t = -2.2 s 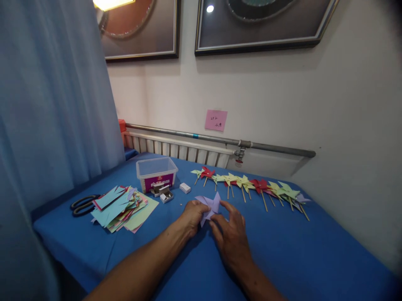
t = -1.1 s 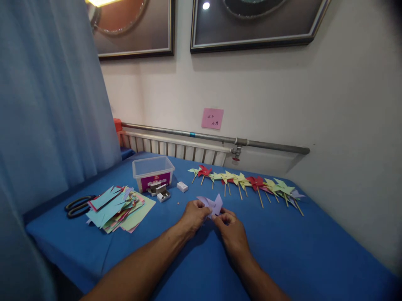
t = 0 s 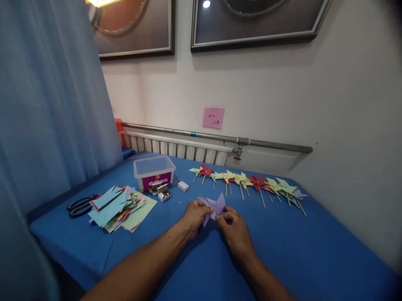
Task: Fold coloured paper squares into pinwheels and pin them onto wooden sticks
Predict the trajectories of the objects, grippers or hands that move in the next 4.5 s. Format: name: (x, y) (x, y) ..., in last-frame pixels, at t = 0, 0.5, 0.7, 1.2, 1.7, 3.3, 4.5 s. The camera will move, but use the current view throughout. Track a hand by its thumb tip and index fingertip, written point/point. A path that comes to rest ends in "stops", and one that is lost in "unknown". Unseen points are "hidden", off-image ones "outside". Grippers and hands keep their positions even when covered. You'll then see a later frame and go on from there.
purple paper pinwheel: (214, 208) (214, 210) (216, 211) (219, 212) hidden hidden (231, 211)
left hand: (214, 210)/(209, 210) (217, 210)/(210, 211) (219, 212)/(212, 213) (215, 209)/(211, 214) (188, 196)/(187, 198) (185, 209)/(188, 210) (188, 207)/(186, 211)

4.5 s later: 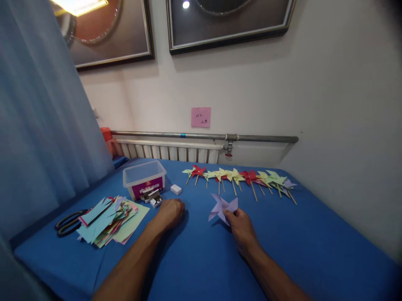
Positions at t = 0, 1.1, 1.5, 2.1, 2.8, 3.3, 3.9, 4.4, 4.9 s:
purple paper pinwheel: (223, 209) (214, 210) (215, 210) (212, 211) stops
left hand: (182, 210)/(181, 214) (204, 215)/(208, 215) (207, 216)/(209, 215) (205, 214)/(206, 215) (208, 213)/(204, 215) (207, 214)/(204, 216) (209, 213)/(202, 211) stops
right hand: (223, 208)/(220, 208) (212, 211)/(210, 209) (212, 209)/(209, 207) (208, 211)/(206, 212) (207, 210)/(205, 209) (207, 211)/(205, 211) stops

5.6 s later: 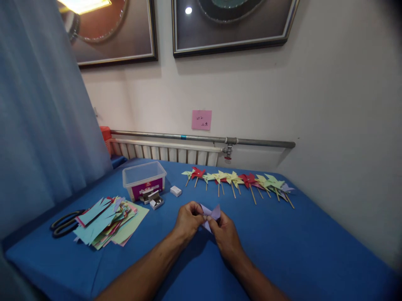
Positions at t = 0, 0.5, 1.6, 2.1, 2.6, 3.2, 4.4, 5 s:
purple paper pinwheel: (210, 216) (211, 217) (207, 220) (206, 217) (208, 218) (209, 219) (207, 224) (211, 218)
left hand: (210, 217)/(200, 214) (207, 216)/(200, 213) (210, 221)/(211, 218) (207, 215)/(207, 213) (205, 209)/(199, 216) (209, 216)/(202, 218) (147, 180)/(148, 178) (154, 168)/(152, 172)

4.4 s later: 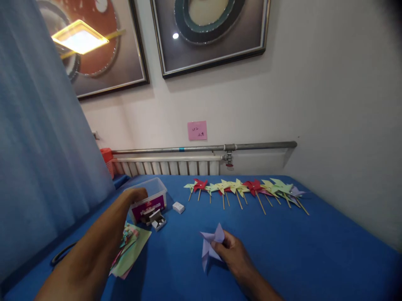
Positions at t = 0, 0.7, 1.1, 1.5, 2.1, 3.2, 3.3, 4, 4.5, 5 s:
purple paper pinwheel: (212, 245) (216, 237) (216, 237) (216, 236) (223, 233) stops
wooden stick: hidden (155, 180) (150, 184) (155, 181) (202, 217) (210, 239) stops
left hand: (148, 200)/(148, 198) (153, 186)/(152, 190) (143, 192)/(145, 193) (154, 188)/(157, 188) (196, 225)/(198, 230) (207, 241)/(207, 248) stops
right hand: (210, 241)/(208, 238) (214, 234)/(212, 231) (215, 235)/(213, 231) (215, 233)/(213, 230) (220, 230)/(220, 226) stops

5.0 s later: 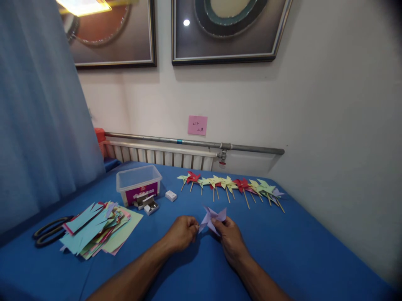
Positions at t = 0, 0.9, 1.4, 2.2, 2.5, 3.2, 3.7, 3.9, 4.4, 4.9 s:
purple paper pinwheel: (212, 219) (212, 219) (213, 218) (214, 218) (214, 218) (214, 217) (214, 217) (214, 217) (229, 210) (211, 192)
wooden stick: (200, 226) (201, 225) (201, 224) (203, 224) (203, 224) (202, 224) (202, 225) (202, 224) (207, 221) (198, 211)
left hand: (197, 227)/(197, 233) (197, 227)/(198, 234) (197, 227)/(199, 233) (198, 227)/(200, 234) (198, 227)/(200, 232) (198, 226)/(200, 232) (199, 227)/(200, 234) (199, 227)/(201, 233) (195, 228)/(197, 233) (191, 220)/(194, 224)
right hand: (210, 217)/(210, 215) (211, 216)/(210, 214) (211, 216)/(211, 213) (212, 216)/(213, 213) (212, 215)/(213, 213) (212, 215)/(212, 212) (212, 215)/(212, 213) (212, 215)/(213, 212) (226, 208)/(228, 209) (226, 206)/(224, 212)

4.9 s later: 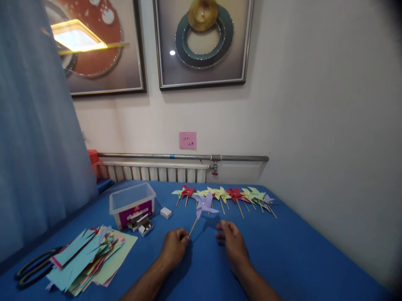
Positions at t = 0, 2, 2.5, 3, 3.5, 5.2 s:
purple paper pinwheel: (205, 205) (170, 191) stops
wooden stick: (193, 227) (166, 201) stops
small white box: (166, 213) (169, 214) (173, 222) (175, 225) hidden (152, 214)
light blue paper square: (73, 247) (73, 247) (73, 247) (73, 247) (73, 247) (78, 239)
left hand: (186, 237)/(189, 241) (168, 205)/(165, 205) (175, 226)/(172, 217) (173, 229)/(174, 224) (164, 220)/(165, 222) (72, 245)/(77, 247)
right hand: (218, 218)/(218, 224) (191, 254)/(189, 257) (192, 251)/(193, 258) (192, 251)/(194, 259) (193, 250)/(195, 259) (193, 246)/(194, 256)

